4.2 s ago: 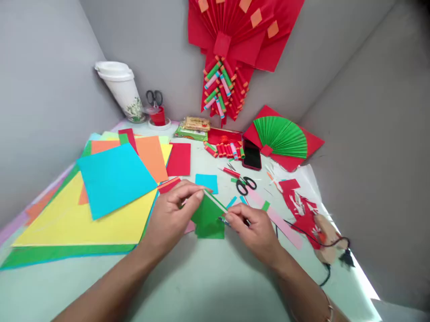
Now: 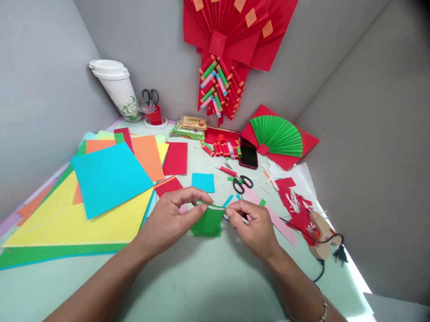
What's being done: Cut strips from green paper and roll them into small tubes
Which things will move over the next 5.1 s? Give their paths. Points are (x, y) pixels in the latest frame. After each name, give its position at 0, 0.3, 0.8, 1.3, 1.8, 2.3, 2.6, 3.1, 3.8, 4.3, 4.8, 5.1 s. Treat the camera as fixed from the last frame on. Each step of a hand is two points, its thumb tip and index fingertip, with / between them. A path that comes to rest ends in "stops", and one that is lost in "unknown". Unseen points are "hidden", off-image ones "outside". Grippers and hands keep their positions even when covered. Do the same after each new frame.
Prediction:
green paper square: (207, 220) (206, 224) (204, 234) (204, 233) (208, 233) (204, 232) (205, 229) (203, 234) (197, 216) (193, 212) stops
thin roll of double-sided tape: (236, 217) (235, 221) (234, 223) (234, 224) (237, 221) (232, 229) (232, 225) (230, 217) (215, 197) (209, 191) stops
black-handled scissors: (239, 181) (239, 181) (239, 181) (239, 181) (239, 181) (239, 181) (239, 181) (239, 181) (239, 181) (236, 181) (253, 178) (237, 233)
left hand: (209, 204)/(210, 205) (215, 214)/(211, 211) (212, 218)/(212, 222) (213, 221)/(211, 223) (202, 222)/(210, 215) (216, 227)/(216, 224) (217, 223)/(215, 226) (217, 220)/(213, 225) (204, 194)/(202, 198) (200, 189)/(197, 193) (199, 191)/(197, 193) (201, 191)/(199, 195)
right hand: (229, 211)/(228, 221) (228, 218)/(224, 228) (226, 222)/(221, 227) (223, 221)/(222, 230) (230, 219)/(224, 225) (224, 227)/(220, 236) (227, 225)/(216, 227) (229, 222)/(221, 214) (242, 190)/(240, 186) (235, 183)/(239, 179) (255, 181)/(254, 179) (242, 234)/(232, 218)

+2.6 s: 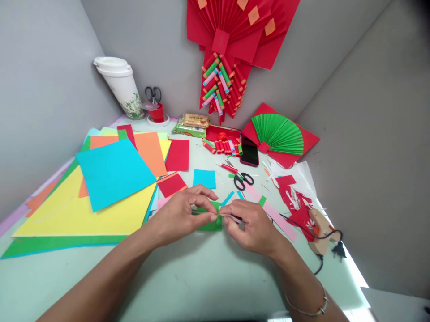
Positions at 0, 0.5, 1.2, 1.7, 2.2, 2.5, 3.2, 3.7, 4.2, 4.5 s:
green paper square: (207, 222) (205, 226) (199, 210) (195, 205) (195, 205) (197, 206) (200, 213) stops
thin roll of double-sided tape: (232, 218) (231, 211) (216, 192) (211, 185) (211, 186) (214, 187) (219, 196) stops
black-handled scissors: (240, 177) (240, 177) (240, 177) (237, 177) (254, 175) (237, 225) (225, 234) (223, 232) stops
left hand: (218, 217)/(217, 219) (218, 213)/(214, 218) (206, 188)/(204, 193) (202, 184)/(199, 187) (201, 185)/(199, 188) (203, 186)/(201, 190) (210, 192)/(206, 197) (212, 195)/(207, 202) stops
right hand: (228, 219)/(217, 220) (230, 216)/(222, 208) (243, 186)/(241, 183) (236, 180)/(240, 176) (256, 178)/(254, 176) (242, 227)/(232, 213) (228, 241)/(221, 218) (225, 238)/(218, 217) (223, 237)/(215, 219) (223, 237)/(215, 219)

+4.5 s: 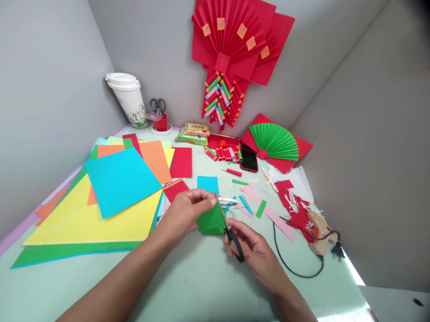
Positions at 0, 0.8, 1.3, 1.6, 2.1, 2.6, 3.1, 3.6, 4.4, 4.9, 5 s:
green paper square: (210, 217) (203, 210) (204, 213) (207, 216) (207, 205) (211, 203) (223, 211) (216, 215) (214, 221) (210, 227) (209, 231)
thin roll of double-sided tape: (226, 201) (220, 192) (220, 195) (224, 200) (227, 194) (228, 199) (232, 194) (227, 199) (226, 201) (228, 206) (231, 210)
black-handled scissors: (230, 233) (257, 202) (238, 198) (239, 193) stops
left hand: (219, 199)/(215, 205) (209, 189)/(207, 194) (210, 190)/(209, 194) (214, 193)/(211, 199) (208, 184)/(205, 187) (214, 190)/(209, 189) (224, 217)/(225, 204) (219, 206)/(217, 208) (222, 202)/(217, 199) (220, 200)/(213, 204) (220, 200)/(212, 204)
right hand: (231, 239)/(221, 222) (259, 207)/(253, 196) (243, 195)/(236, 192) (222, 200)/(213, 193) (234, 188)/(230, 182) (223, 199)/(226, 185) (229, 199)/(229, 186) (224, 209)/(221, 192) (230, 202)/(227, 196) (227, 204)/(221, 201) (232, 199)/(221, 203)

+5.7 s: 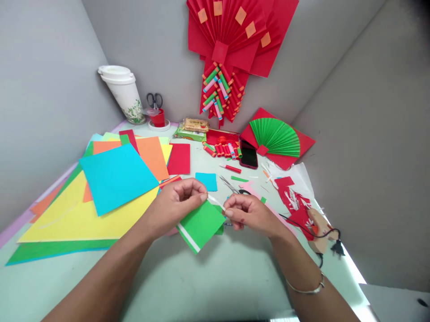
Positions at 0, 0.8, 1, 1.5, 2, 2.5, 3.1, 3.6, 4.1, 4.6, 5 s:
green paper square: (201, 225) (201, 199) stops
thin roll of double-sided tape: (230, 217) (217, 212) (220, 210) (223, 210) (224, 209) (224, 210) (221, 209) (222, 209) stops
left hand: (211, 194)/(204, 200) (202, 178)/(201, 181) (205, 180)/(203, 182) (207, 182)/(209, 184) (207, 183)/(210, 186) (209, 184)/(211, 187) (206, 183)/(207, 187) (202, 181)/(202, 184) stops
right hand: (223, 213)/(224, 214) (220, 210)/(220, 214) (221, 208)/(220, 212) (221, 207)/(220, 211) (221, 206)/(220, 211) (221, 207)/(220, 210) (222, 203)/(218, 210) (216, 209)/(214, 204) (218, 207)/(216, 195) (220, 206)/(215, 198) (220, 206)/(214, 199)

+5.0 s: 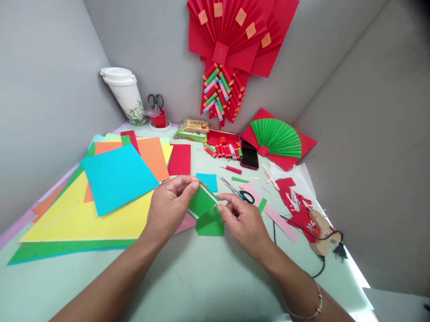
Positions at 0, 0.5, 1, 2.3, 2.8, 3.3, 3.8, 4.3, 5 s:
green paper square: (202, 203) (203, 203) (203, 202) (206, 211) (206, 214) (202, 226) (202, 224) (201, 216) (201, 218)
thin roll of double-sided tape: (226, 210) (227, 210) (230, 210) (235, 209) (236, 210) (232, 215) (227, 208) (223, 194) (221, 194)
left hand: (202, 181)/(200, 184) (202, 182)/(200, 184) (205, 181)/(203, 187) (211, 198)/(208, 194) (207, 195)/(207, 194) (217, 213)/(213, 216) (217, 207)/(211, 213) (212, 194)/(205, 202) (211, 196)/(206, 201)
right hand: (220, 207)/(214, 200) (221, 206)/(215, 204) (224, 206)/(219, 207) (227, 206)/(225, 209) (229, 208)/(223, 209) (224, 217)/(217, 218) (225, 212)/(218, 207) (243, 194)/(239, 190) (242, 199)/(239, 189)

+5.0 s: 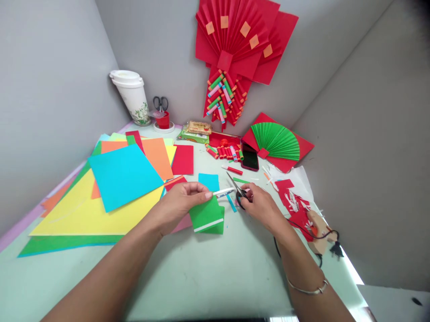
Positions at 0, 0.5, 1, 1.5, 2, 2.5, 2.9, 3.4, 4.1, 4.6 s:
green paper square: (206, 214) (203, 205) (204, 208) (209, 215) (209, 215) (209, 215) (204, 210) (204, 208) (210, 221) (206, 251)
thin roll of double-sided tape: (225, 191) (216, 180) (220, 182) (226, 191) (227, 190) (229, 191) (225, 187) (223, 189) (234, 192) (235, 188)
black-handled scissors: (239, 192) (238, 202) (230, 224) (230, 222) (230, 222) (232, 222) (234, 220) (242, 189) stops
left hand: (216, 193)/(210, 199) (210, 186)/(205, 190) (212, 188)/(205, 193) (219, 195)/(211, 200) (219, 195)/(212, 199) (219, 195)/(212, 200) (213, 189)/(207, 195) (213, 188)/(206, 194) (223, 204)/(216, 209) (225, 213)/(221, 216)
right hand: (243, 199)/(240, 189) (239, 212)/(230, 196) (232, 238)/(222, 218) (231, 235)/(221, 215) (229, 231)/(222, 213) (242, 227)/(221, 219) (244, 233)/(226, 216) (244, 195)/(241, 188) (247, 188)/(240, 191) (246, 190)/(240, 190)

